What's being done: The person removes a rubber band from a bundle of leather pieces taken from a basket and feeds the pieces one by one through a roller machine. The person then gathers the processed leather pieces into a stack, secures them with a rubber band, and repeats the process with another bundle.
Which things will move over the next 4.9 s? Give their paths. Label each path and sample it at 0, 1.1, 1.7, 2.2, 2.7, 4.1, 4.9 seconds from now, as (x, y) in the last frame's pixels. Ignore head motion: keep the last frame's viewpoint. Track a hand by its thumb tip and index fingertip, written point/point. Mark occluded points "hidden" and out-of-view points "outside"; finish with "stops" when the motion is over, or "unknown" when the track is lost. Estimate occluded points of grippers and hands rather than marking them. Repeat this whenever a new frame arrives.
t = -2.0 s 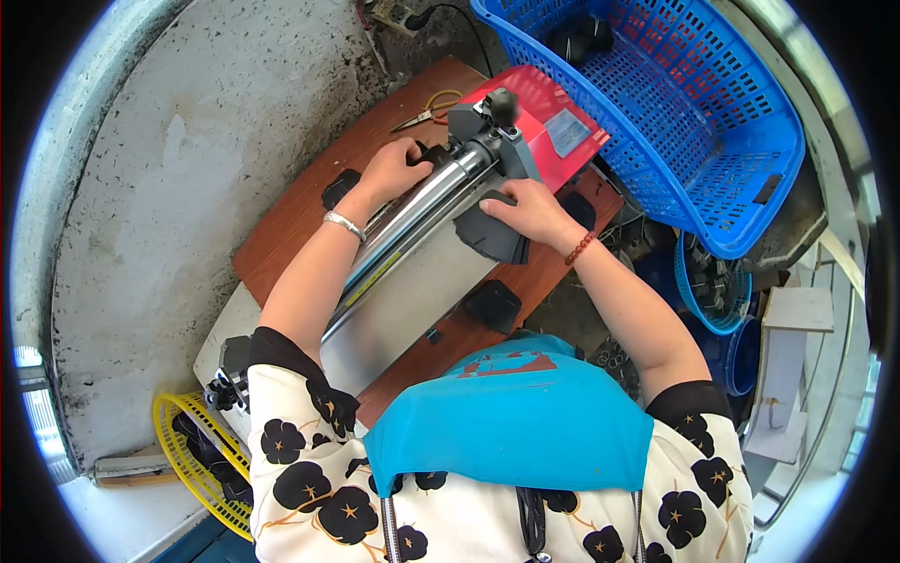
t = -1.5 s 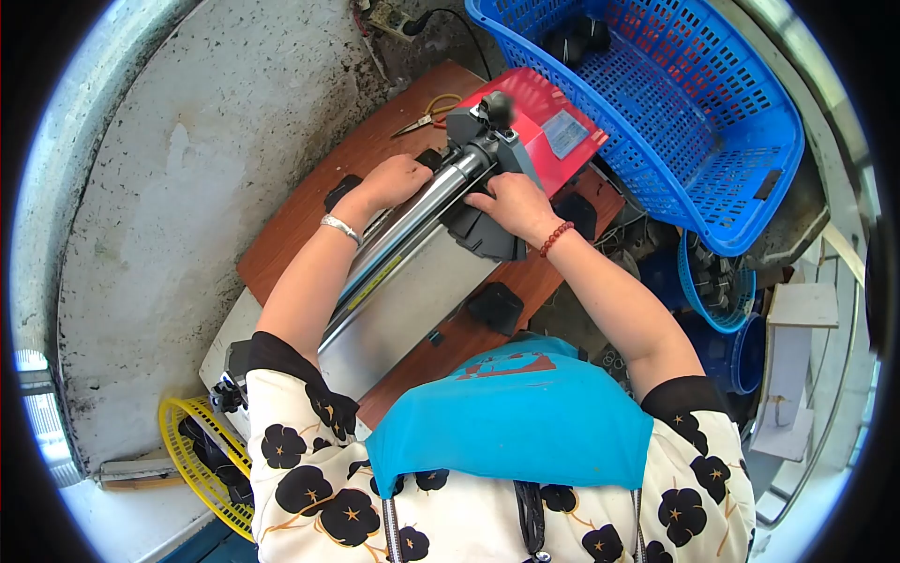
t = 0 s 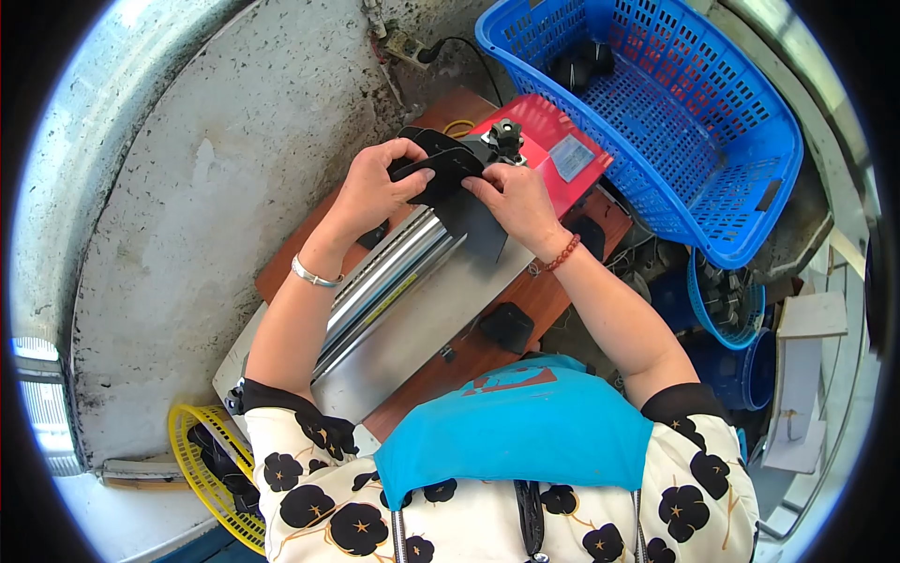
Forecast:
stack of black leather pieces: (373, 234) (373, 234) (373, 234) (373, 234) (373, 234) (369, 218) (359, 216)
fanned bunch of black leather pieces: (471, 211) (514, 227) (506, 249) (506, 256) (478, 236) hidden hidden
fanned bunch of black leather pieces: hidden hidden hidden hidden hidden (532, 312) (500, 264)
left hand: (428, 176)/(421, 171) (423, 179)/(411, 175) (431, 196)/(435, 197) (414, 179)/(408, 167) (443, 194)/(443, 196) (354, 218)/(358, 209) (450, 188)/(444, 198)
right hand: (469, 183)/(481, 183) (516, 179)/(512, 185) (508, 232)/(520, 235) (512, 242)/(510, 207) (490, 225)/(500, 214) (542, 315)/(539, 306) (491, 240)/(503, 250)

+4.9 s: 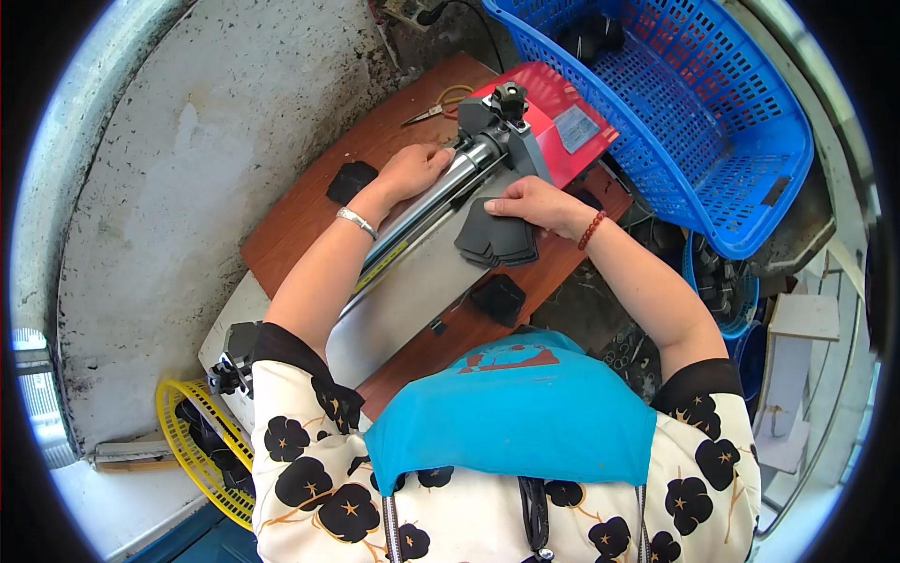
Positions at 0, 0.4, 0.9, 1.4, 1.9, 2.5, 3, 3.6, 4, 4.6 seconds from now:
fanned bunch of black leather pieces: (496, 235) (498, 232) (496, 232) (493, 224) (487, 225) (485, 224) (482, 212) (473, 201) (399, 140) hidden
left hand: (447, 152)/(439, 163) (419, 149)/(434, 134) (420, 147)/(423, 124) (432, 157)/(423, 161) (437, 161)/(433, 170) (431, 163)/(435, 165) (428, 167)/(435, 166) (430, 166)/(436, 165) (387, 146)/(378, 130) (351, 201)/(352, 178)
right hand: (489, 209)/(500, 220) (497, 206)/(517, 216) (498, 209)/(513, 210) (490, 201)/(507, 198) (488, 193)/(505, 199) (491, 190)/(505, 196) (493, 187)/(505, 192) (496, 184)/(500, 177) (515, 285)/(520, 270) (516, 305)/(517, 286)

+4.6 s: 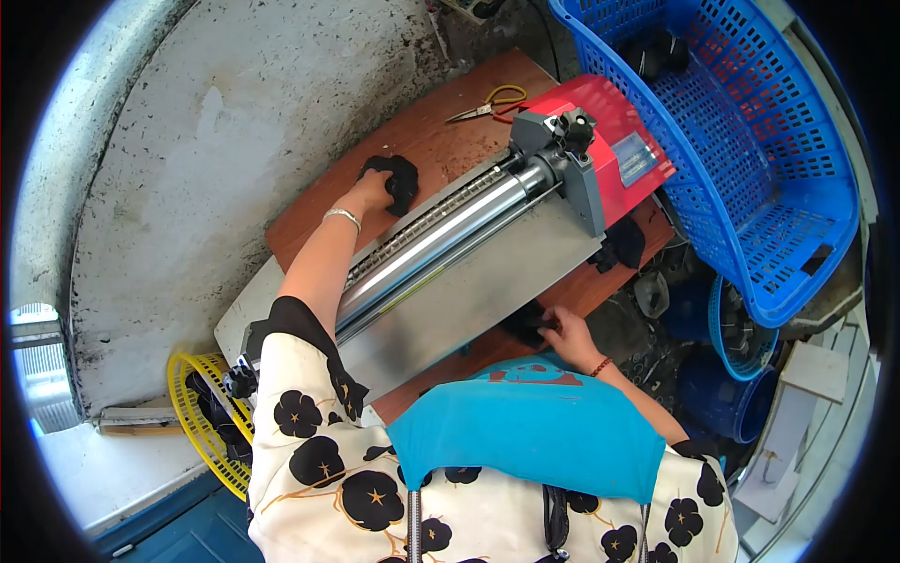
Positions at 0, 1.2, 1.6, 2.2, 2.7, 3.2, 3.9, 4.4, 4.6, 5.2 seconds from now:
stack of black leather pieces: (394, 183) (392, 209) (392, 209) (392, 209) (392, 209) (392, 209) (392, 209) (392, 209) (392, 209) (397, 189)
fanned bunch of black leather pieces: hidden (541, 259) (531, 264) (524, 256) (527, 252) (532, 253) (524, 240) (427, 145) (371, 140) hidden
left hand: (386, 199)/(389, 174) (465, 161)/(483, 134) (471, 176)/(481, 164) (483, 181)/(479, 186) (474, 174)/(485, 176) (464, 165)/(492, 135) (472, 181)/(483, 180) (415, 149)/(404, 123) (364, 154)/(353, 123) (382, 178)/(383, 166)
right hand: (545, 333)/(548, 313) (550, 231)/(567, 247) (543, 231)/(556, 242) (542, 222)/(558, 233) (539, 221)/(556, 228) (545, 230)/(558, 240) (542, 216)/(548, 215) (539, 324)/(548, 308) (537, 333)/(543, 306) (572, 305)/(569, 302)

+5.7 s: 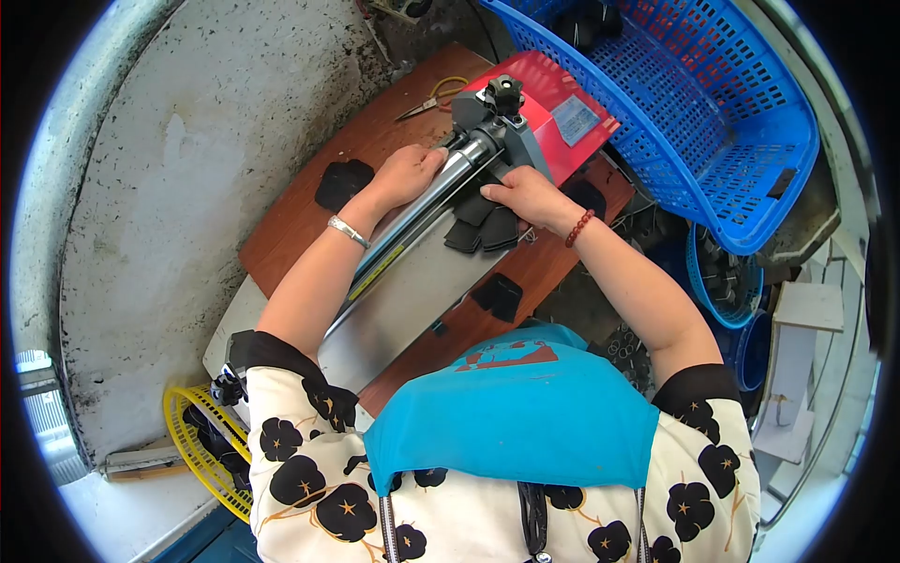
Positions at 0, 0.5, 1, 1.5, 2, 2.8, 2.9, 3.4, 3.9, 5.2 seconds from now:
fanned bunch of black leather pieces: (481, 221) (488, 225) (489, 219) (490, 225) (468, 200) (504, 213) (514, 237) (492, 220) (479, 210) hidden
left hand: (443, 153)/(436, 166) (416, 151)/(428, 137) (403, 141)/(406, 118) (415, 157)/(411, 154) (410, 132)/(404, 127) (392, 131)/(382, 126) (384, 129)/(381, 115) (431, 157)/(429, 161) (415, 156)/(433, 152) (407, 155)/(418, 148)
right hand: (488, 197)/(505, 214) (494, 201)/(512, 216) (502, 205)/(519, 215) (491, 186)/(510, 202) (471, 156)/(481, 147) (514, 190)/(513, 204) (518, 210)/(523, 226) (496, 182)/(508, 187) (493, 188)/(499, 179) (527, 238)/(525, 244)

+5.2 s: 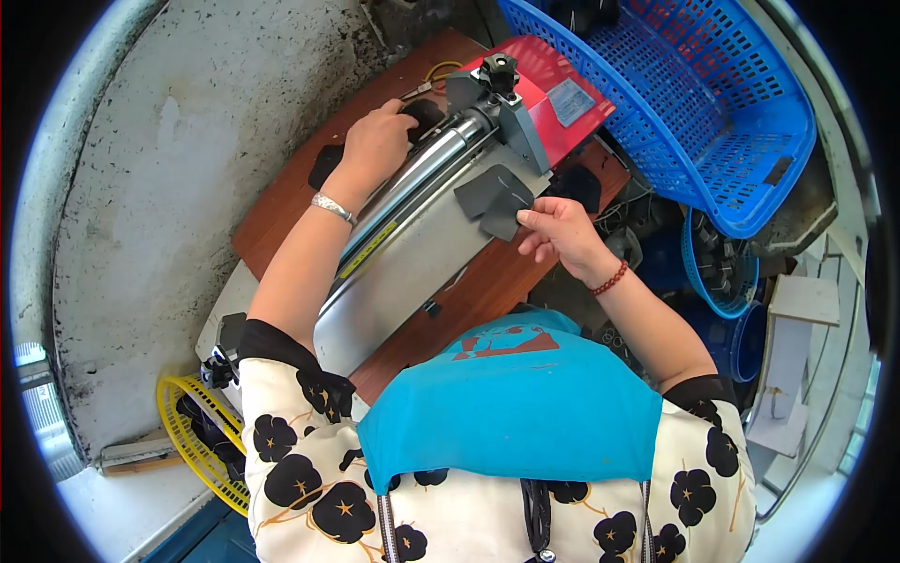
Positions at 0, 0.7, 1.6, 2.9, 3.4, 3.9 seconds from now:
stack of black leather pieces: (326, 166) (326, 166) (342, 161) (346, 131) (540, 288) (554, 367)
white rubber band: hidden hidden hidden (555, 229) (575, 218) (613, 197)
left hand: (401, 132)/(412, 126) (355, 121)/(341, 110) (334, 172)/(324, 146) (349, 142)/(340, 137) (455, 277)/(471, 173) (443, 299)/(465, 223)
right hand: (521, 214)/(519, 220) (505, 207)/(499, 212) (548, 248)/(546, 246) (556, 217)/(554, 217) (503, 196)/(494, 179) (645, 188)/(586, 181)

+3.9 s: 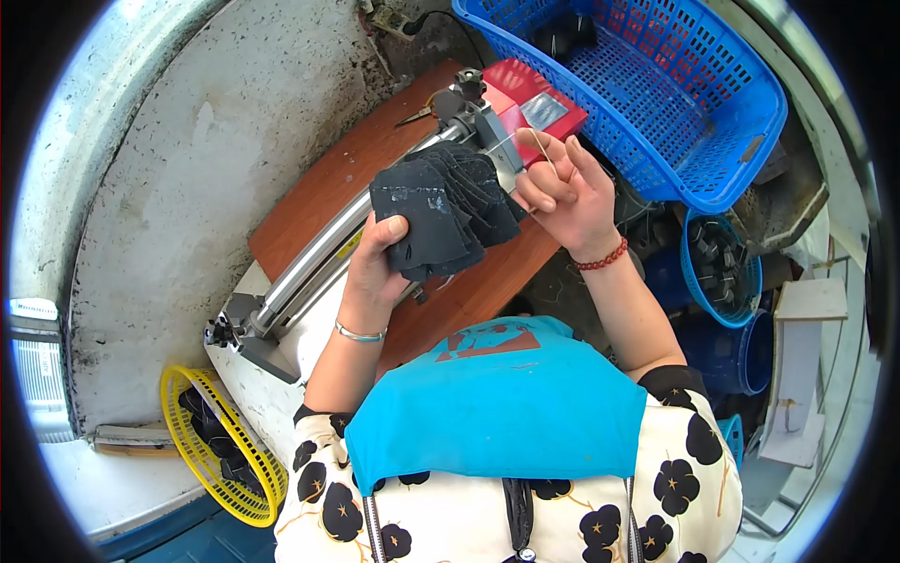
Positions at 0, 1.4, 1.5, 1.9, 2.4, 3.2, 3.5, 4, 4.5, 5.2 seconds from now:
stack of black leather pieces: (443, 211) (327, 226) (324, 231) (212, 347) (201, 442) hidden hidden hidden hidden hidden
white rubber band: (540, 149) (393, 191) (398, 194) (308, 256) (200, 439) hidden hidden hidden hidden hidden
banded bundle of black leather pieces: hidden hidden hidden hidden hidden hidden (557, 34) (550, 42) (559, 42) (418, 189)
left hand: (397, 224)/(426, 184) (402, 220)/(349, 178) (409, 229)/(346, 186) (349, 287)/(263, 270) (196, 449)/(195, 450) (222, 414)/(209, 411) (239, 323)/(221, 312) (294, 299)/(287, 286) (322, 208)/(319, 193) (397, 207)/(425, 166)
right hand: (567, 138)/(515, 139) (474, 287)/(432, 256) (466, 270)/(427, 260) (365, 332)/(335, 288) (339, 359)/(326, 352) (504, 72)/(495, 65) (593, 33)/(593, 37) (546, 44)/(564, 54) (562, 34)/(570, 43) (448, 124)/(433, 100)

